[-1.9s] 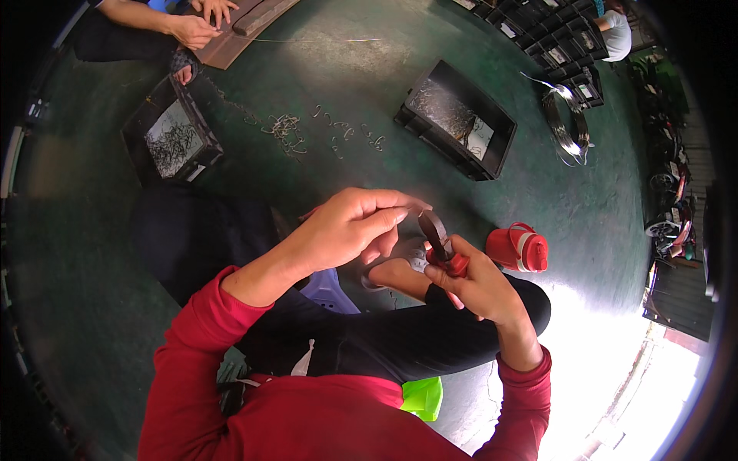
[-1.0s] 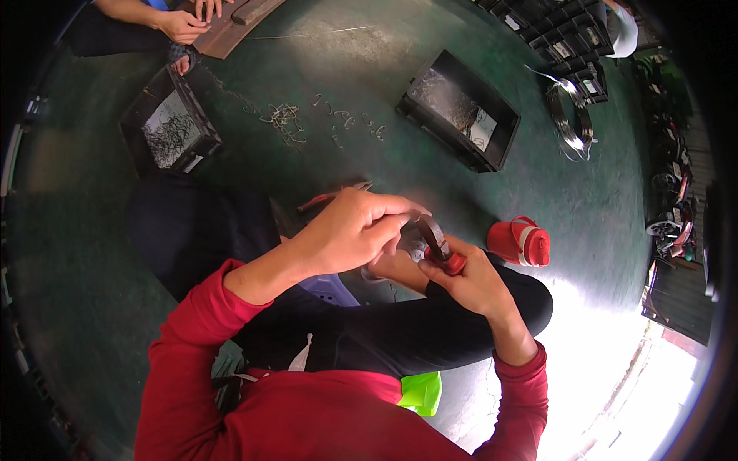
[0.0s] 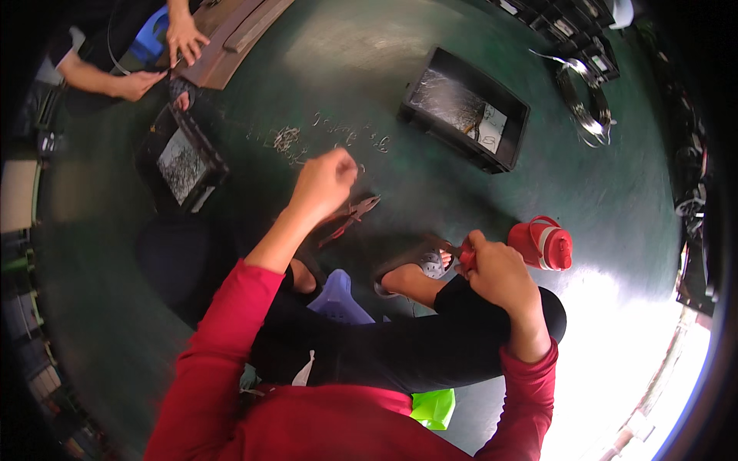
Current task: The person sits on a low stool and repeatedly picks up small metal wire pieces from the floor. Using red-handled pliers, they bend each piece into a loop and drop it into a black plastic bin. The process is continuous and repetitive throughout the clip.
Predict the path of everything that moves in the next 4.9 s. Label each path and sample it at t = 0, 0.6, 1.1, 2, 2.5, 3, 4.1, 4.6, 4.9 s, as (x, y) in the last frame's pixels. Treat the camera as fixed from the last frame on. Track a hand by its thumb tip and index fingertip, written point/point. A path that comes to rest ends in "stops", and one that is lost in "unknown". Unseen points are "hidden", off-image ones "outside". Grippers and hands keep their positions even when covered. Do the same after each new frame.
red-handled pliers: (464, 254) (465, 279) (462, 271) (426, 259) (439, 258) (433, 259) (446, 245) (442, 231) (439, 232)
small metal wire piece: hidden hidden (382, 147) (411, 180) (400, 194) (407, 204) (414, 211) (410, 202) (391, 186)
left hand: (355, 167)/(351, 166) (374, 135)/(372, 133) (383, 138)/(377, 137) (382, 187)/(386, 179) (357, 166)/(386, 164) (379, 213)/(401, 201) (389, 228)/(406, 218) (387, 225)/(405, 205) (376, 194)/(390, 189)
right hand: (462, 265)/(470, 248) (466, 280)/(472, 267) (464, 271)/(473, 262) (409, 275)/(393, 264) (417, 270)/(423, 267) (409, 283)/(418, 275) (423, 245)/(439, 244) (425, 234)/(436, 218) (419, 245)/(431, 234)

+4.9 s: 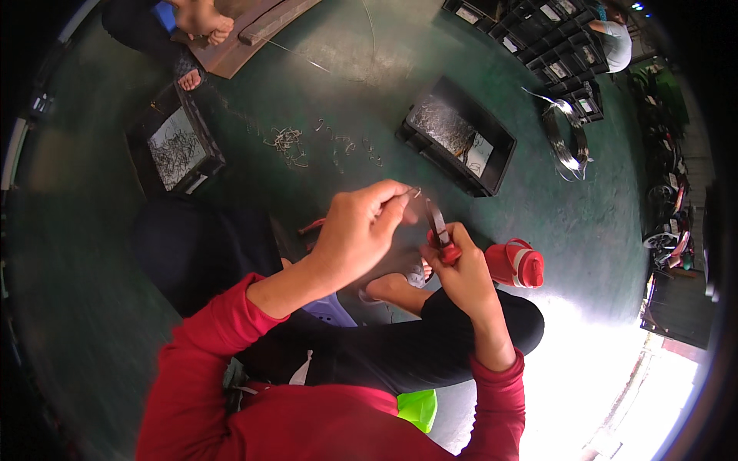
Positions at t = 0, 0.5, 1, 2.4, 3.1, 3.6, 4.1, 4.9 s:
red-handled pliers: (443, 240) (417, 283) (435, 256) (442, 256) (445, 250) (437, 239) (464, 250) (449, 231)
small metal wire piece: (415, 192) (422, 189) (412, 203) (420, 213) (426, 214) (420, 203) (416, 185) (427, 197)
left hand: (404, 198)/(412, 196) (413, 194)/(432, 189) (401, 172)/(421, 187) (408, 216)/(424, 216) (416, 223)/(434, 220) (410, 212)/(427, 208) (406, 189)/(406, 196) (415, 198)/(420, 217)
right hand: (425, 250)/(435, 241) (409, 293)/(376, 294) (421, 268)/(429, 265) (424, 267)/(437, 262) (425, 254)/(440, 251) (415, 245)/(432, 241) (457, 263)/(471, 248) (444, 245)/(454, 227)

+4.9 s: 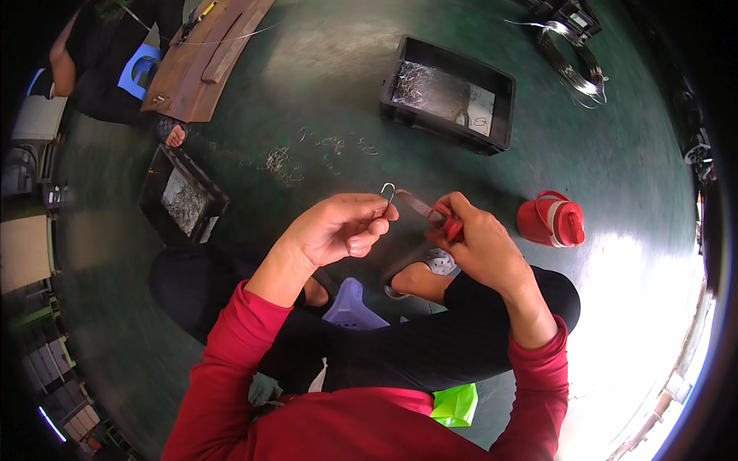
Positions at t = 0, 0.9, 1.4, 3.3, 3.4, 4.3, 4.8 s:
red-handled pliers: (438, 217) (382, 246) (380, 243) (429, 210) (428, 206) (457, 258) (473, 210)
small metal wire piece: (389, 192) (330, 170) (332, 175) (369, 183) (370, 177) hidden hidden
small metal wire piece: hidden hidden hidden hidden hidden (372, 153) (397, 136)
left hand: (373, 199)/(388, 217) (336, 169)/(345, 156) (338, 174)/(348, 157) (349, 179)/(349, 229) (352, 179)/(357, 227) (370, 149)/(368, 145) (389, 137)/(390, 140)
right hand: (435, 235)/(445, 210) (360, 256)/(353, 264) (356, 254)/(351, 260) (432, 225)/(436, 200) (430, 223)/(436, 200) (467, 267)/(469, 244) (469, 222)/(480, 207)

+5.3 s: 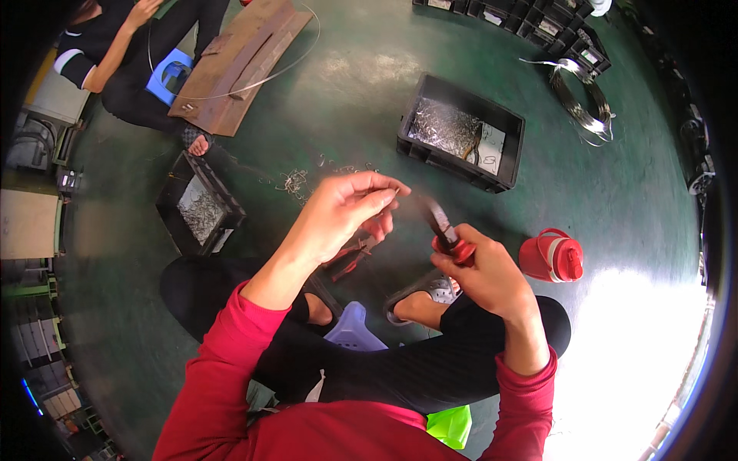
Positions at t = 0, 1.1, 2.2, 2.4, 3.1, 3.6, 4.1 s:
red-handled pliers: (451, 240) (426, 252) (424, 236) (403, 264) (417, 238) (423, 236) (431, 240)
small metal wire piece: (398, 191) (391, 222) (374, 206) (349, 189) (364, 201) (374, 206) (376, 218)
left hand: (391, 192)/(406, 191) (366, 230)/(391, 225) (363, 213)/(382, 208) (345, 193)/(369, 186) (343, 203)/(363, 208) (353, 218)/(368, 219) (359, 227)/(369, 248)
right hand: (435, 260)/(444, 249) (406, 267)/(420, 258) (407, 250)/(419, 240) (383, 278)/(383, 275) (402, 253)/(418, 245) (419, 241)/(434, 231) (444, 252)/(440, 227)

